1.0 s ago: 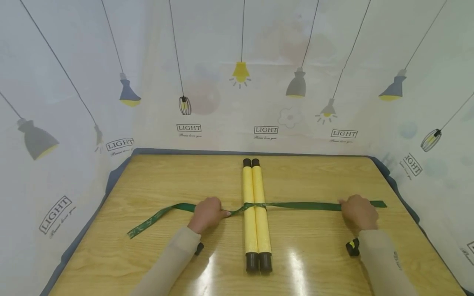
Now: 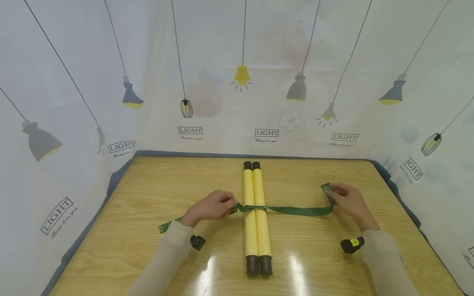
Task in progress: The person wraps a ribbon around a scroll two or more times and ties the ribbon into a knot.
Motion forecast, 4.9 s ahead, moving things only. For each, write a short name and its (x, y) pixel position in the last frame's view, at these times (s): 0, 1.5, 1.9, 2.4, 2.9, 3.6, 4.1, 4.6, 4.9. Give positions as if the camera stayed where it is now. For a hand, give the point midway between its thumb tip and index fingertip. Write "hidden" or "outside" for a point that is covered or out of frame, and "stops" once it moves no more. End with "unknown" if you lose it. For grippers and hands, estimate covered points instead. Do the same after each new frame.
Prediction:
left hand: (235, 204) (244, 200) (246, 200) (247, 199) (249, 195) (250, 193) (241, 191) stops
right hand: (324, 186) (271, 176) (256, 171) (255, 173) (250, 192) (249, 195) (251, 193) stops

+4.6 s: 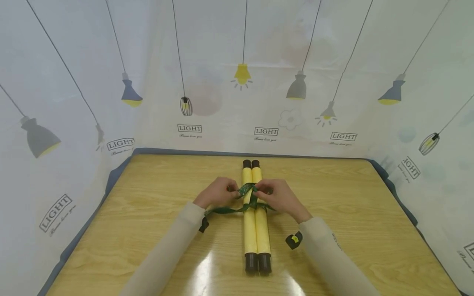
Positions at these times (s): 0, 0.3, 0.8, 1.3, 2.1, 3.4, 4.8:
left hand: (239, 193) (239, 192) (248, 210) (268, 215) (257, 207) (247, 189) (234, 188)
right hand: (253, 190) (254, 189) (254, 188) (254, 187) (253, 188) (252, 205) (295, 214)

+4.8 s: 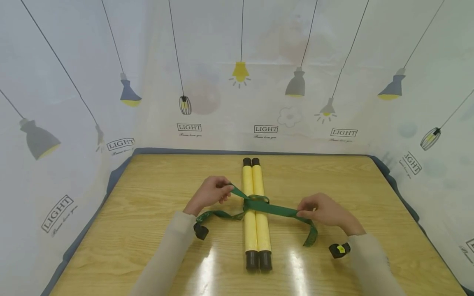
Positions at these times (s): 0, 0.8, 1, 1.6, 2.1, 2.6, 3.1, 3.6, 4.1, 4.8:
left hand: (234, 187) (232, 187) (236, 187) (260, 206) (259, 206) (258, 202) (256, 196) (255, 192) (255, 192) (251, 198)
right hand: (295, 211) (303, 215) (297, 207) (270, 193) (260, 196) (260, 195) (259, 192) stops

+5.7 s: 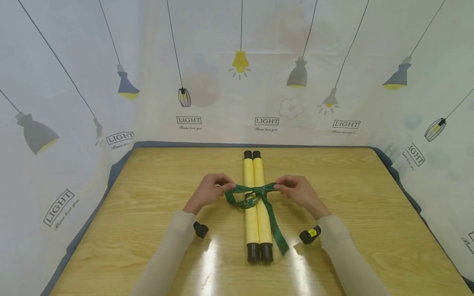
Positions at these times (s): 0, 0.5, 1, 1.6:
right hand: (273, 184) (284, 187) (291, 191) (291, 192)

